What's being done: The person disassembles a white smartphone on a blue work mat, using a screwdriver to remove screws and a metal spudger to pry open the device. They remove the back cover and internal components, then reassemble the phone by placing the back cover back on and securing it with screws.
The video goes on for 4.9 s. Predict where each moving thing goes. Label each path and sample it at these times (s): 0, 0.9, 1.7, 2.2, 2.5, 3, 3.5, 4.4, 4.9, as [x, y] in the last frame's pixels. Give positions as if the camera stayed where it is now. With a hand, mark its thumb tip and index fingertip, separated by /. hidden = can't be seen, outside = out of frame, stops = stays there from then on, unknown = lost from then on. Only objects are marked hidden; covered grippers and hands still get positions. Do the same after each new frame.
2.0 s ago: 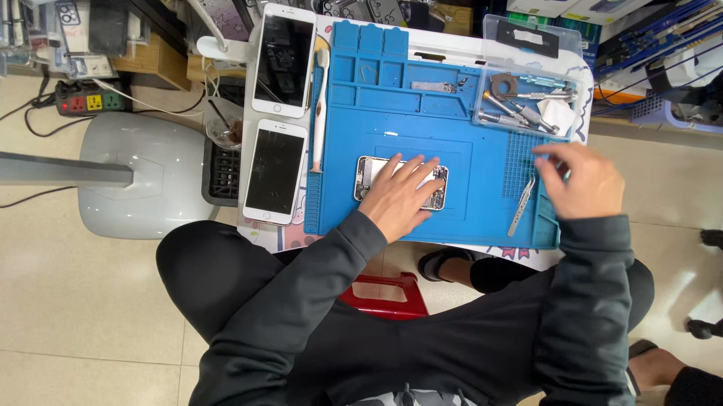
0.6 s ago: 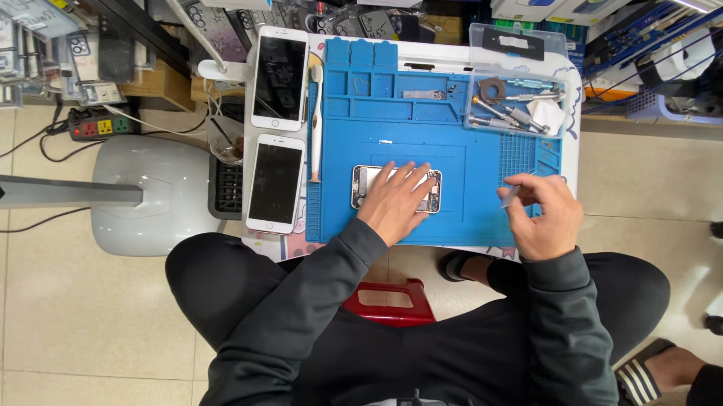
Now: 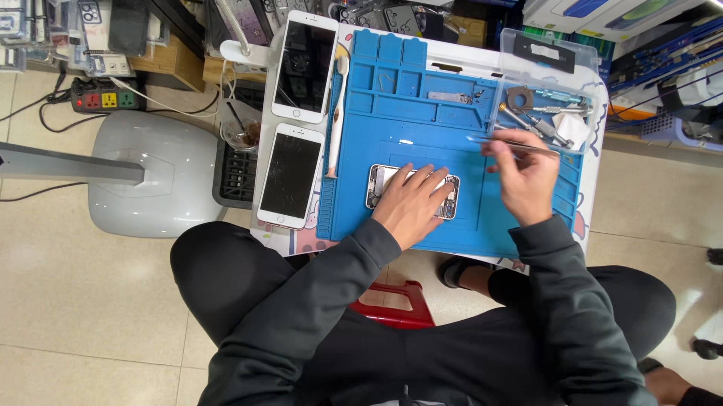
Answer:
curved metal tweezers: [514, 144] [444, 129] [439, 130] [439, 130] [441, 132] [441, 135] [441, 134] [508, 191] [496, 209]
right hand: [494, 140]/[492, 133] [426, 127]/[423, 123] [422, 128]/[420, 124] [422, 128]/[420, 125] [424, 131]/[421, 127] [423, 131]/[421, 129] [423, 133]/[419, 130] [483, 181]/[485, 178] [479, 197]/[477, 194]

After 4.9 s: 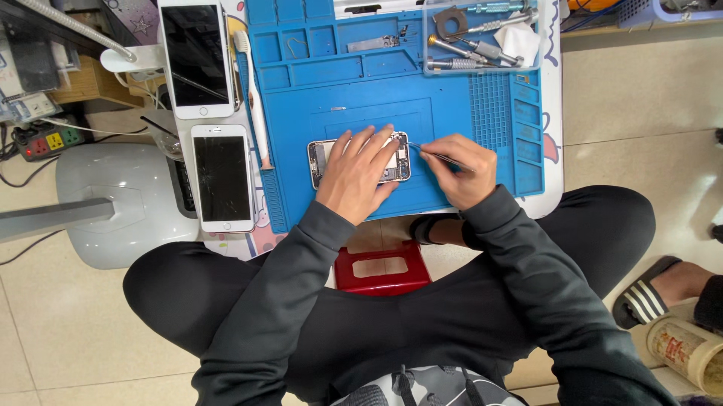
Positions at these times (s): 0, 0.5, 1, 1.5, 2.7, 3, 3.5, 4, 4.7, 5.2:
curved metal tweezers: [443, 159] [441, 162] [440, 163] [440, 163] [436, 174] [430, 173] [430, 180] [431, 176] [472, 142] [481, 124]
right hand: [423, 150]/[419, 148] [420, 151]/[416, 152] [420, 153]/[415, 151] [420, 152]/[416, 153] [421, 159]/[415, 156] [418, 157]/[413, 155] [413, 160]/[408, 155] [416, 159]/[412, 155] [468, 129]/[459, 122] [503, 57]/[503, 42]

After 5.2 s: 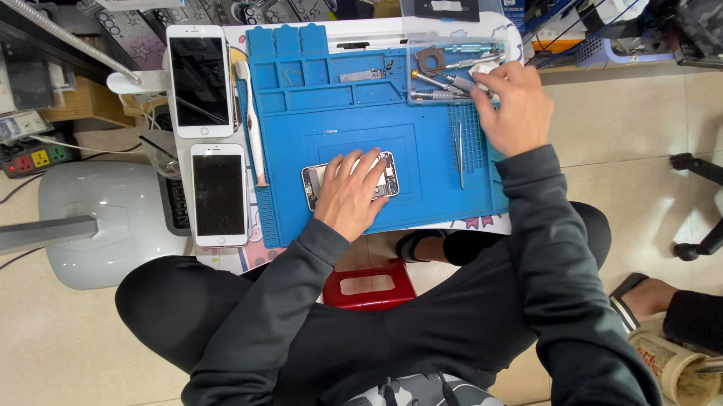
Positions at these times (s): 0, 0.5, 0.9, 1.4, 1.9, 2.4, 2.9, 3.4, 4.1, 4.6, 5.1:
silver precision screwdriver: [464, 85] [495, 91] [439, 144] [421, 153] [416, 155] [408, 154] [408, 146] [391, 154] stops
right hand: [475, 89]/[475, 76] [480, 91]/[486, 84] [423, 148]/[430, 142] [403, 157]/[406, 153] [401, 160]/[403, 154] [397, 158]/[396, 152] [394, 149]/[399, 139] [393, 143]/[386, 138] [389, 144]/[391, 139] [385, 144]/[391, 136] [393, 147]/[392, 142]

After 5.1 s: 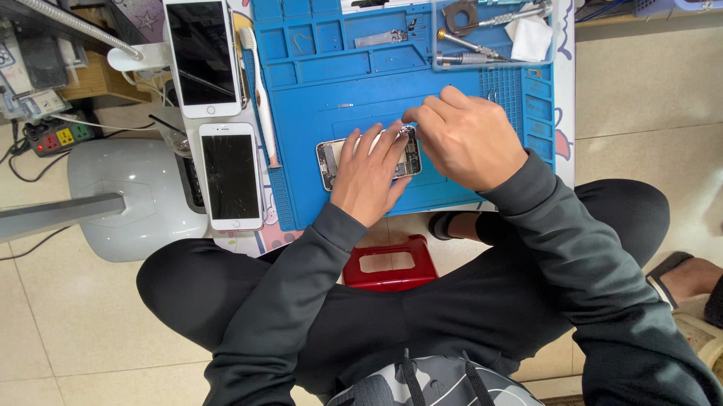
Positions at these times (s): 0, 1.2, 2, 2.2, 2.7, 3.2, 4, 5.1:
opened white smartphone housing: [368, 159] [368, 158] [368, 158] [369, 158] [368, 158] [367, 159] [373, 166] [410, 132]
silver precision screwdriver: [412, 127] [413, 127] [448, 113] [459, 117] [460, 108] [421, 136] [447, 130] [534, 16]
left hand: [411, 176]/[405, 139] [409, 177]/[405, 140] [410, 176]/[407, 135] [410, 176]/[407, 136] [407, 176]/[407, 136] [372, 187]/[358, 136] [368, 168]/[368, 111] [391, 138]/[399, 113]
right hand: [416, 124]/[416, 119] [416, 119]/[415, 115] [449, 102]/[441, 95] [437, 107]/[438, 90] [440, 106]/[443, 114] [413, 137]/[411, 128] [427, 144]/[425, 139] [553, 4]/[550, 9]

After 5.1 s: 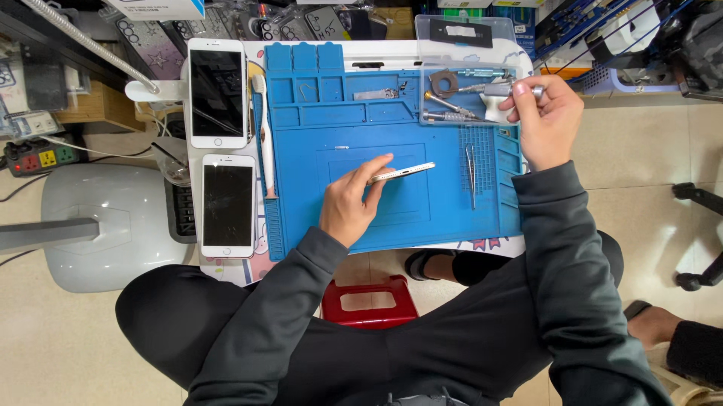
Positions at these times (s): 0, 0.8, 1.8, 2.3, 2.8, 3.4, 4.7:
opened white smartphone housing: [400, 174] [409, 184] [414, 211] [411, 218] [406, 208] [411, 201] [413, 202]
curved metal tweezers: [471, 175] [471, 175] [417, 176] [403, 136] [357, 135] [352, 136] [358, 131]
silver precision screwdriver: [503, 89] [472, 108] stops
left hand: [382, 178]/[391, 157] [388, 189]/[397, 174] [386, 212]/[404, 206] [381, 214]/[398, 214] [377, 209]/[393, 204] [382, 206]/[397, 198] [382, 203]/[401, 198]
right hand: [517, 81]/[515, 85] [496, 114]/[484, 107] [427, 158]/[412, 155] [384, 137]/[384, 129] [345, 136]/[345, 132] [343, 134]/[340, 133] [349, 133]/[347, 133]

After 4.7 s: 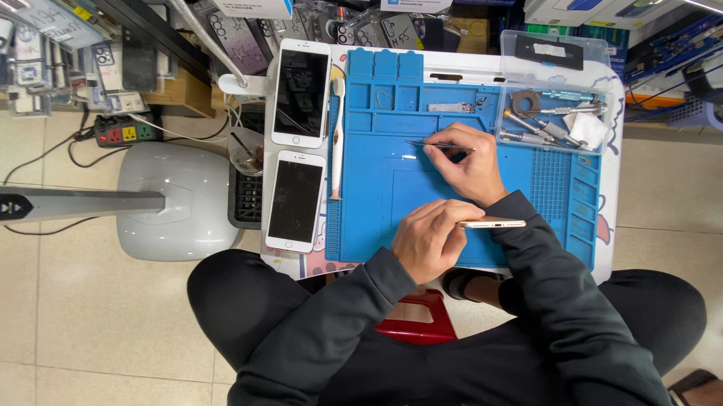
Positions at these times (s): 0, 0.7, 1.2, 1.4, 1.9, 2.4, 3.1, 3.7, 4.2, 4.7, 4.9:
opened white smartphone housing: [491, 224] [490, 227] [491, 227] [490, 227] [492, 226] [491, 226] [490, 226] [493, 225] [445, 177] [445, 169] [443, 169]
curved metal tweezers: [444, 145] [441, 146] [459, 144] [461, 146] [459, 146] [457, 146] [456, 147] [456, 148] [510, 203] [495, 217] [491, 222]
left hand: [457, 220]/[480, 218] [458, 223]/[479, 223] [460, 222]/[481, 224] [459, 221]/[482, 224] [462, 222]/[483, 223] [460, 222]/[481, 223] [457, 223]/[479, 223] [459, 222]/[480, 221] [426, 180]/[437, 171] [431, 177]/[433, 161] [436, 184]/[431, 161]
right hand: [426, 145]/[425, 144] [427, 145]/[426, 144] [438, 141]/[438, 141] [437, 143]/[438, 143] [435, 142]/[435, 143] [438, 142]/[435, 142] [438, 144]/[437, 144] [437, 144]/[435, 144] [489, 195]/[489, 192] [479, 209]/[477, 208] [475, 213]/[471, 212]

